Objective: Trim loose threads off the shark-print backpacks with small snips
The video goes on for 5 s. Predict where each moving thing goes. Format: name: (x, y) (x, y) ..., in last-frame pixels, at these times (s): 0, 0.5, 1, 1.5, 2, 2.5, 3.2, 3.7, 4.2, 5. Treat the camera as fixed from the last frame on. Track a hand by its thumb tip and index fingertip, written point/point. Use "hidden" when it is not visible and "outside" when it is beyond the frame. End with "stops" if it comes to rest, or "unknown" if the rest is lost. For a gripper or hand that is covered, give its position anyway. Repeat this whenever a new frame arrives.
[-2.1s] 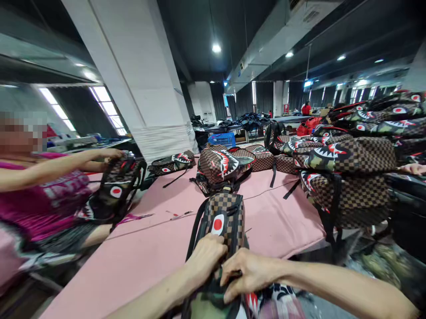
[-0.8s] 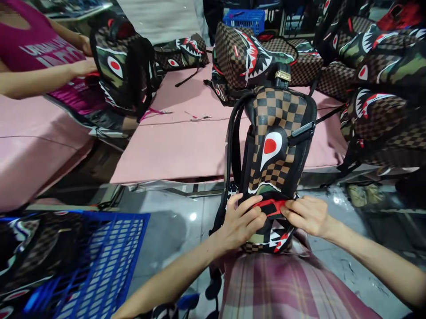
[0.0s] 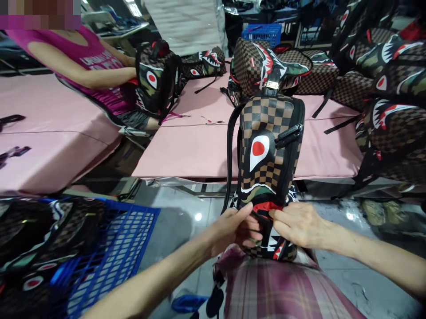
checkered and camo shark-print backpack: (268, 177) (271, 177) (272, 176) (275, 174) (273, 175) (274, 174) (271, 176) (270, 174) (267, 173) (275, 172)
small thread snips: hidden hidden (294, 211) hidden hidden hidden hidden (295, 250) (293, 249) (297, 248)
left hand: (254, 205)/(258, 226) (256, 219)/(262, 224) (256, 227)/(264, 220) (255, 229)/(268, 222) (257, 228)/(270, 224) (258, 229)/(269, 223) (257, 228)/(268, 222) (263, 213)/(265, 215) (271, 206)/(261, 210) (274, 205)/(264, 207)
right hand: (276, 222)/(282, 231) (277, 224)/(279, 231) (284, 203)/(277, 195) (268, 193)/(270, 194) (262, 198)/(270, 199) (262, 199)/(270, 199) (279, 186)/(279, 184) (286, 227)/(282, 230) (288, 226)/(283, 231) (292, 225)/(289, 231)

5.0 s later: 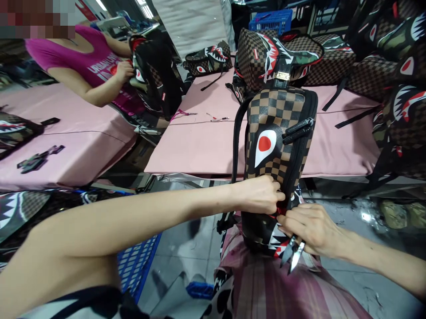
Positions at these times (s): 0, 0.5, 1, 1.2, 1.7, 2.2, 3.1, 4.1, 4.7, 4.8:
checkered and camo shark-print backpack: (274, 170) (275, 171) (281, 174) (280, 175) (288, 172) (292, 169) (298, 167) stops
small thread snips: (294, 251) (307, 240) hidden hidden hidden hidden hidden (372, 146) (320, 212) (313, 222)
left hand: (273, 205)/(262, 206) (278, 235)/(278, 216) (272, 238)/(282, 222) (272, 238)/(281, 221) (272, 233)/(284, 212) (275, 234)/(291, 211) (277, 235)/(293, 213) (277, 235)/(293, 214) (279, 232)/(292, 213) (278, 229)/(290, 212)
right hand: (289, 226)/(287, 232) (300, 215)/(289, 208) (280, 197)/(288, 200) (272, 197)/(282, 198) (285, 185)/(288, 186) (285, 188)/(292, 190) (293, 185)/(297, 188) (359, 154)/(366, 143) (317, 204)/(306, 192) (313, 206)/(303, 198)

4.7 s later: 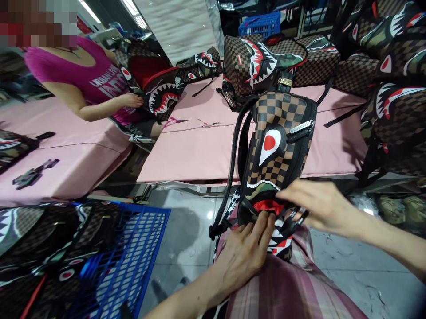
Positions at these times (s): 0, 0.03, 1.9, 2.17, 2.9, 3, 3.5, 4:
checkered and camo shark-print backpack: (274, 173) (274, 173) (265, 172) (257, 169) (261, 182) (256, 188) (268, 193) (262, 192)
small thread snips: (294, 217) (288, 228) (380, 169) (308, 173) (268, 160) (267, 161) (264, 178) (276, 202)
left hand: (259, 238)/(272, 218) (257, 235)/(270, 217) (229, 178)/(230, 175) (219, 179)/(224, 183) (222, 162)/(224, 161) (210, 145)/(208, 137) (257, 163)/(280, 131) (254, 163)/(265, 146)
right hand: (291, 209)/(281, 197) (288, 211)/(280, 203) (343, 164)/(328, 152) (300, 167)/(292, 167) (268, 156)/(245, 152) (261, 161)/(241, 159) (273, 177)/(260, 175) (284, 196)/(261, 194)

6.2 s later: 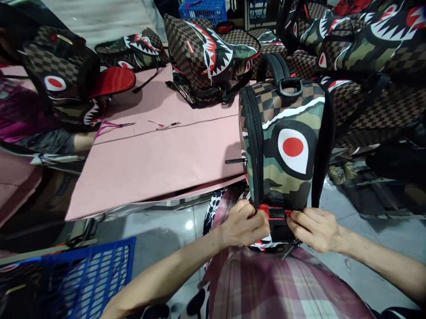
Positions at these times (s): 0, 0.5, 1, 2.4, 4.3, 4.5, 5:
checkered and camo shark-print backpack: (283, 168) (284, 165) (286, 167) (286, 166) (282, 174) (259, 173) (249, 163)
small thread snips: (292, 248) (306, 214) hidden hidden (403, 174) (315, 169) (325, 161)
left hand: (263, 219)/(262, 227) (266, 215)/(269, 224) (272, 215)/(268, 225) (273, 213)/(269, 224) (269, 197)/(266, 200) (244, 182)/(243, 184) (258, 196)/(256, 204)
right hand: (295, 226)/(290, 227) (300, 219)/(295, 197) (303, 212)/(304, 206) (303, 212)/(300, 208) (379, 176)/(371, 175) (301, 168)/(295, 172) (306, 158)/(306, 161)

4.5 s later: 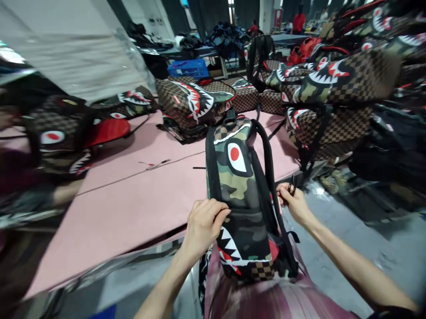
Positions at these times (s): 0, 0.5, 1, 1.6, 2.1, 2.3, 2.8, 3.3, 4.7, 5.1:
checkered and camo shark-print backpack: (243, 199) (234, 190) (241, 197) (239, 197) (223, 198) (201, 216) (211, 210) (202, 228) (204, 233) (206, 230)
small thread snips: (293, 186) (301, 176) (264, 222) (311, 201) (267, 188) (244, 191) hidden hidden hidden hidden
left hand: (229, 210)/(230, 213) (245, 221)/(244, 230) (251, 232)/(256, 233) (255, 228)/(253, 234) (235, 206)/(228, 204) (205, 212)/(200, 206) (179, 239)/(180, 243) (181, 263)/(189, 266) (184, 269)/(193, 270) (183, 270)/(192, 272)
right hand: (281, 187)/(278, 191) (285, 177)/(286, 179) (265, 216)/(259, 226) (297, 198)/(292, 199) (253, 191)/(247, 194) (234, 189)/(217, 191) unknown

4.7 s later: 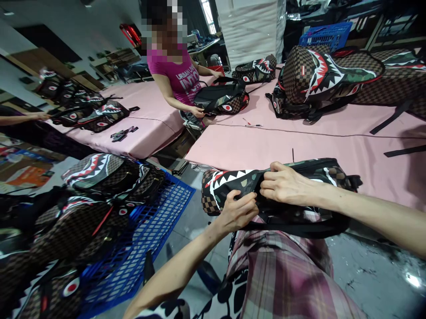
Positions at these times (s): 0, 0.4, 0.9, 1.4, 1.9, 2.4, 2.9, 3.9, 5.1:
checkered and camo shark-print backpack: (276, 195) (279, 195) (280, 193) (277, 192) (277, 192) (276, 187) (267, 188) (373, 134) (391, 136)
left hand: (252, 205)/(255, 211) (251, 206)/(254, 212) (252, 202)/(255, 207) (253, 199)/(254, 204) (257, 195)/(260, 200) (267, 192)/(274, 183) (274, 204)/(278, 181) (322, 139)/(336, 121) (361, 125)/(370, 120)
right hand: (264, 190)/(269, 193) (266, 192)/(272, 194) (275, 199)/(274, 195) (276, 214)/(281, 220) (273, 200)/(274, 204) (300, 209)/(288, 206) unknown

